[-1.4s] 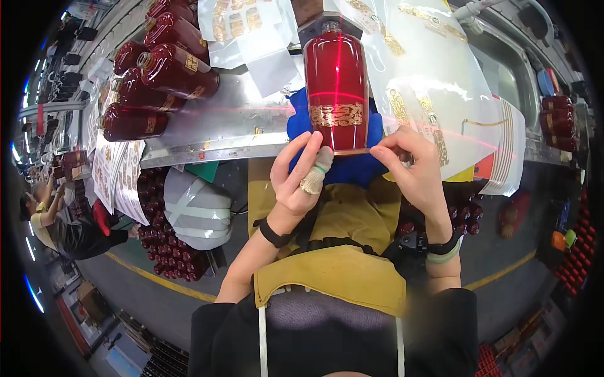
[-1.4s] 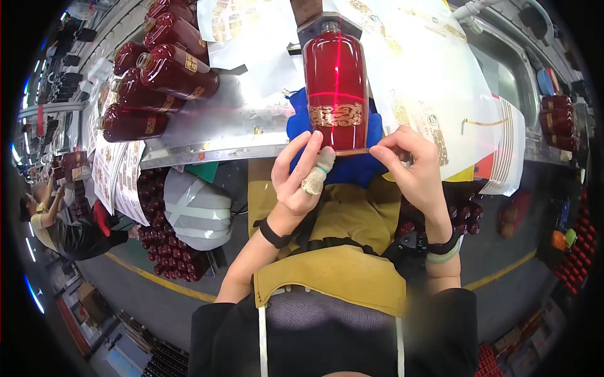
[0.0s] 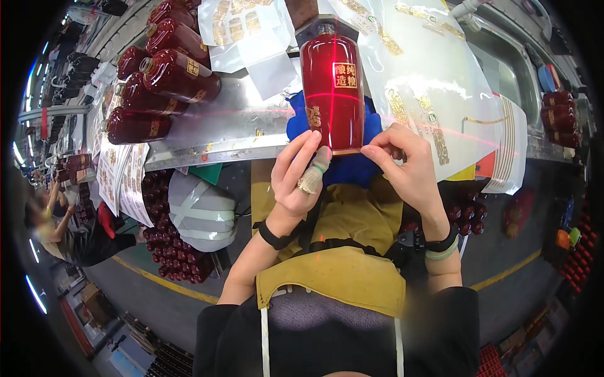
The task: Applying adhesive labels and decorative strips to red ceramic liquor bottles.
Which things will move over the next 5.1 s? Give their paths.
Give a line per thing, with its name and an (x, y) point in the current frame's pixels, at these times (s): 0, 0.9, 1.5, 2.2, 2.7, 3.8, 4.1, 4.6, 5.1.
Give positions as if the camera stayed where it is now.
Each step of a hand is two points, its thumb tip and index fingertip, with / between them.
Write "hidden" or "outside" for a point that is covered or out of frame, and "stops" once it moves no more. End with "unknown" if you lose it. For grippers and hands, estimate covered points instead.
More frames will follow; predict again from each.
left hand: (322, 151)/(320, 145) (334, 151)/(334, 147) (330, 153)/(330, 149) (325, 147)/(321, 139) (326, 148)/(321, 141) (327, 141)/(328, 106) (332, 147)/(315, 112) (330, 147)/(341, 119) (334, 149)/(348, 125)
right hand: (365, 150)/(374, 149) (360, 150)/(371, 150) (358, 151)/(369, 149) (348, 144)/(365, 139) (353, 140)/(363, 142) (356, 151)/(357, 145) (367, 143)/(367, 139) stops

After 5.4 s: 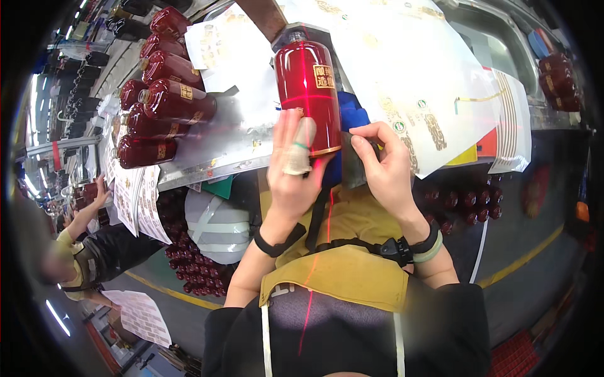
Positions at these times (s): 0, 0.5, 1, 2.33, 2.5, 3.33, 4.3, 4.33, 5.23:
red ceramic liquor bottle: (308, 92) (312, 95) (314, 93) (485, 197) (478, 188) hidden hidden hidden hidden
red ceramic liquor bottle: (557, 84) (557, 84) (557, 84) (557, 84) (557, 84) (557, 84) (529, 76) (517, 78) (312, 94)
dark flat scraper card: (352, 162) (352, 166) (384, 142) hidden hidden hidden hidden hidden hidden
left hand: (319, 149)/(307, 117) (313, 153)/(289, 125) (303, 137)/(269, 97) (307, 103)/(314, 80) (253, 109)/(261, 90) (232, 120)/(234, 104) (344, 143)/(342, 96) (355, 148)/(357, 96) (325, 148)/(285, 104)
right hand: (356, 140)/(354, 135) (356, 145)/(357, 140) (389, 120)/(386, 114) (491, 201)/(492, 202) (480, 187)/(480, 189) (541, 174)/(540, 173) (567, 76)/(564, 71) (561, 74)/(556, 70) (361, 30)/(352, 31)

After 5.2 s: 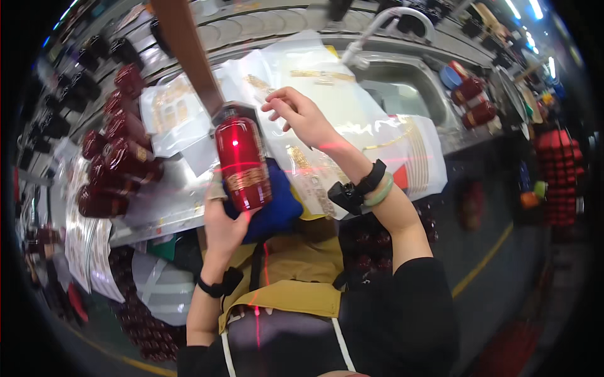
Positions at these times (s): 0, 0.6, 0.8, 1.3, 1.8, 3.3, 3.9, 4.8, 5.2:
thin gold decorative strip: hidden hidden hidden (436, 137) (274, 204) (262, 206) (259, 206) (267, 203) (266, 204)
right hand: (280, 104)/(275, 104) (415, 128)/(421, 125) (415, 125)/(418, 114) (429, 114)/(428, 112) (291, 202)/(289, 201) (272, 200)/(280, 199) (272, 201)/(280, 198) (277, 200)/(282, 197) (282, 200)/(289, 198)

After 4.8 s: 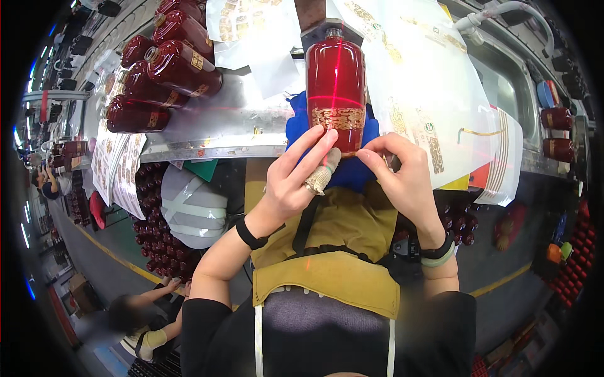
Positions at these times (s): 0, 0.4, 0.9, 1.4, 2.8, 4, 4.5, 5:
left hand: (328, 155)/(327, 155) (325, 153)/(322, 152) (327, 150)/(326, 145) (327, 155)/(327, 151) (329, 158)/(329, 153) (319, 151)/(316, 146) (326, 150)/(325, 143) (334, 157)/(333, 145)

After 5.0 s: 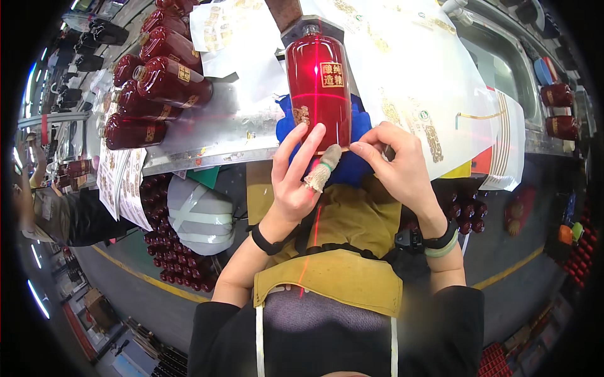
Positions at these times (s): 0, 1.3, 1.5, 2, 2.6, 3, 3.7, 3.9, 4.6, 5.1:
thin gold decorative strip: (343, 149) (338, 150) (333, 151) (323, 152) stops
dark flat scraper card: hidden hidden hidden hidden hidden (372, 155) (346, 170) stops
left hand: (326, 155)/(324, 143) (322, 152)/(323, 148) (309, 147)/(307, 137) (312, 148)/(306, 138) (312, 149)/(304, 135) (330, 156)/(311, 136) (315, 148)/(300, 114) (318, 143)/(312, 112) (318, 147)/(311, 115) (314, 148)/(310, 114)
right hand: (356, 147)/(364, 147) (351, 149)/(360, 149) (357, 139)/(367, 138) (337, 141)/(353, 141) (339, 146)/(349, 146) (375, 141)/(372, 125) (352, 144)/(354, 141) stops

